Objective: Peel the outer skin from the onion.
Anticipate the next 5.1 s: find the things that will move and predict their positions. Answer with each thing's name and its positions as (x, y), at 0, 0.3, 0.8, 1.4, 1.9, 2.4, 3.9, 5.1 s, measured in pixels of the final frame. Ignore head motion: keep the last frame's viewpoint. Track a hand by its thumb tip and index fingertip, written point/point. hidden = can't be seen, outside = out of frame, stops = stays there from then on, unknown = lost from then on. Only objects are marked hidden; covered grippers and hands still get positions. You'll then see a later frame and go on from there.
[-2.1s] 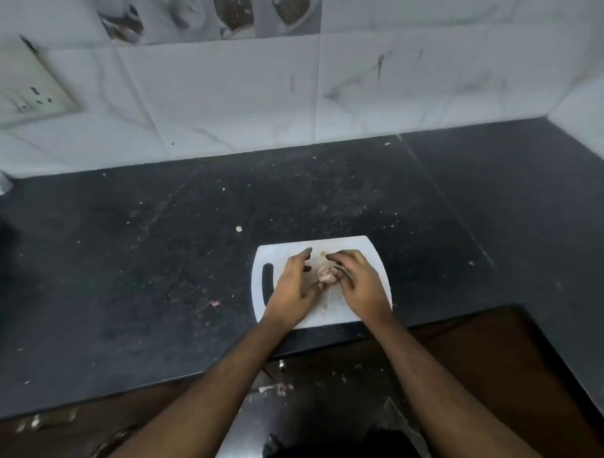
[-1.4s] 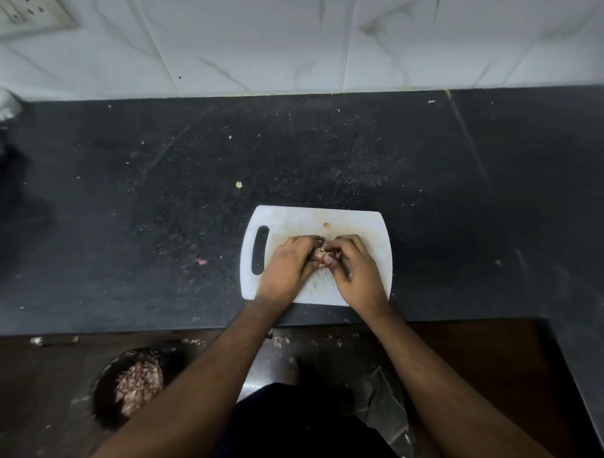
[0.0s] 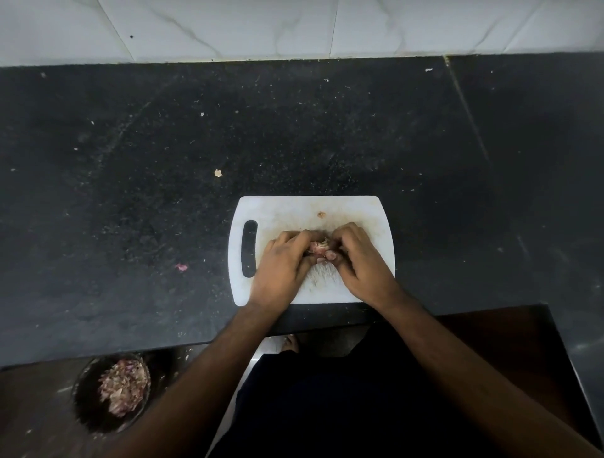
left hand: (319, 255)/(321, 237) (322, 254)/(321, 238) (320, 256)/(321, 243) (322, 261)/(317, 259) (321, 262)/(311, 262) (318, 263)/(309, 264) (319, 269)/(316, 244) (323, 266)/(318, 248)
right hand: (327, 251)/(330, 244) (332, 253)/(331, 243) (331, 254)/(331, 245) (339, 256)/(326, 251) (345, 248)/(340, 250) (327, 256)/(321, 244) (327, 256)/(322, 237) (329, 260)/(326, 261)

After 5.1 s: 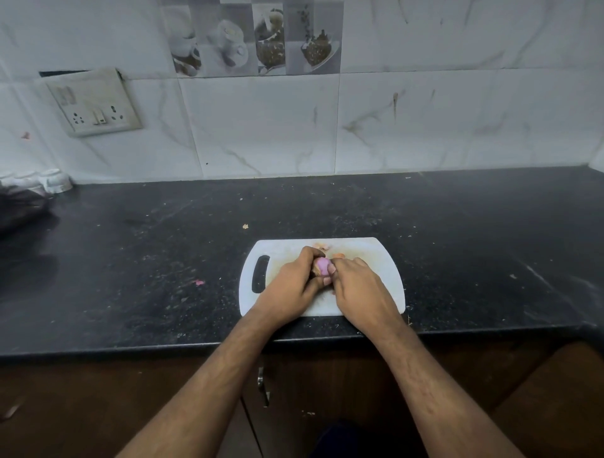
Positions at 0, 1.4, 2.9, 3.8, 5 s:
right hand: (333, 267)/(332, 277) (336, 266)/(330, 253) (335, 267)/(343, 269) (327, 261)/(324, 262) (329, 270)/(330, 268)

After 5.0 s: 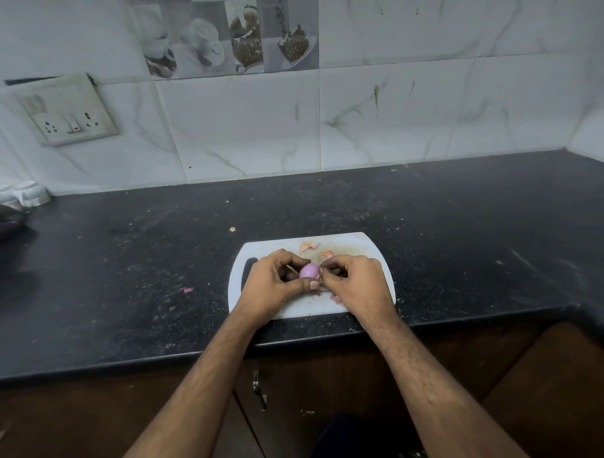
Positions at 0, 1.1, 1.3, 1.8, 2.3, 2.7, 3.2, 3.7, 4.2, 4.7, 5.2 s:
left hand: (320, 283)/(312, 266) (324, 291)/(315, 266) (320, 288)/(316, 262) (312, 290)/(310, 260) (331, 292)/(314, 257) (323, 287)/(318, 257) (327, 287)/(318, 258) (316, 279)/(308, 261) (320, 282)/(312, 255) (322, 287)/(303, 261) (320, 285)/(299, 275)
right hand: (318, 269)/(319, 266) (326, 266)/(321, 265) (339, 259)/(333, 253) (318, 271)/(317, 263) (327, 264)/(324, 265) (325, 266)/(321, 262) (328, 259)/(324, 262) (324, 262)/(324, 266) (319, 271)/(316, 268) (316, 274)/(315, 270) (323, 270)/(317, 270)

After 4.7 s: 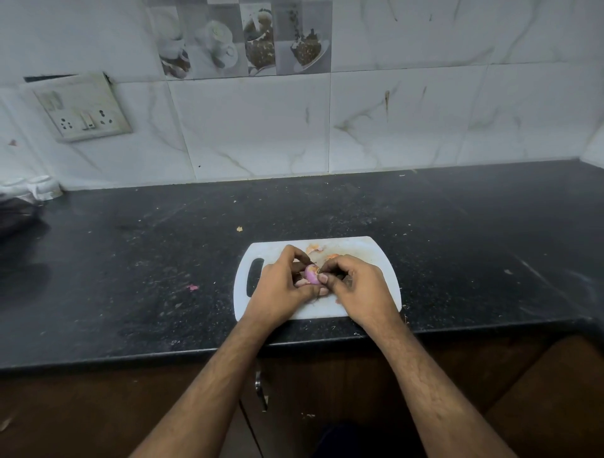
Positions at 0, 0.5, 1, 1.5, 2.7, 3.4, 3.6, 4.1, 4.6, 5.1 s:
left hand: (327, 289)/(309, 264) (325, 288)/(305, 277) (326, 287)/(304, 277) (324, 287)/(309, 279) (322, 281)/(317, 265) (317, 283)/(326, 262) (319, 283)/(329, 264) (315, 281)/(325, 265) (310, 282)/(320, 263) (314, 287)/(319, 268)
right hand: (322, 277)/(321, 273) (329, 273)/(323, 272) (324, 275)/(321, 271) (327, 271)/(325, 269) (327, 268)/(322, 259) (324, 277)/(328, 276) (322, 278)/(332, 279) (341, 267)/(343, 264) (318, 268)/(327, 265) (330, 266)/(331, 268)

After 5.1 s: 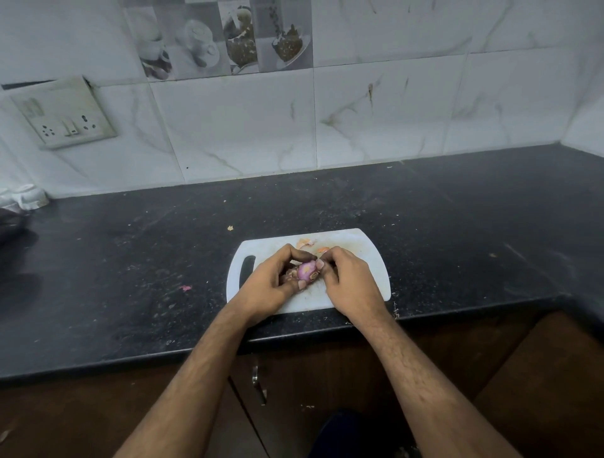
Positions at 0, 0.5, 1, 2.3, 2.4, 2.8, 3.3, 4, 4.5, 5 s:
left hand: (305, 281)/(309, 261) (307, 283)/(313, 257) (315, 291)/(307, 262) (317, 290)/(309, 269) (317, 291)/(308, 270) (312, 288)/(301, 263) (318, 288)/(306, 268) stops

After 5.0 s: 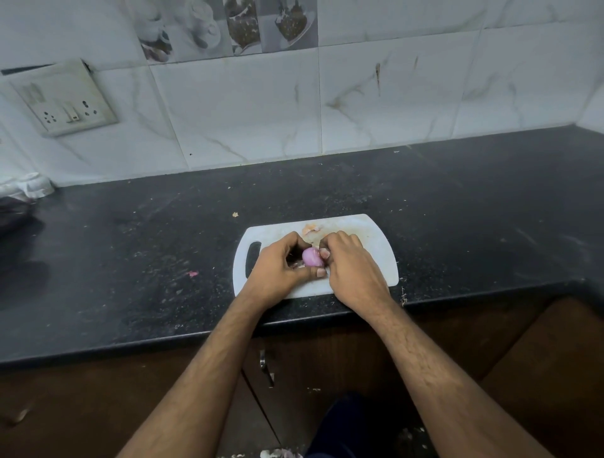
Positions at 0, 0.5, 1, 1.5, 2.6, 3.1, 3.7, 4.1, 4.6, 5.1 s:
small red onion: (313, 258) (312, 258) (311, 255) (308, 257) (308, 257) (302, 260) (299, 263) (298, 262) (296, 266) (296, 267)
left hand: (326, 273)/(311, 257) (328, 271)/(309, 255) (306, 255)/(315, 240) (301, 246)/(316, 242) (305, 250)/(312, 246) (305, 266)/(306, 239) (311, 275)/(306, 242) (309, 271)/(303, 243) (303, 280)/(297, 254) (303, 279)/(296, 258)
right hand: (330, 254)/(324, 251) (318, 252)/(322, 253) (320, 254)/(318, 248) (317, 256)/(316, 251) (312, 252)/(318, 256) (309, 254)/(314, 256) (314, 252)/(317, 253) (316, 252)/(313, 248) (307, 257)/(308, 256) (310, 255)/(312, 252)

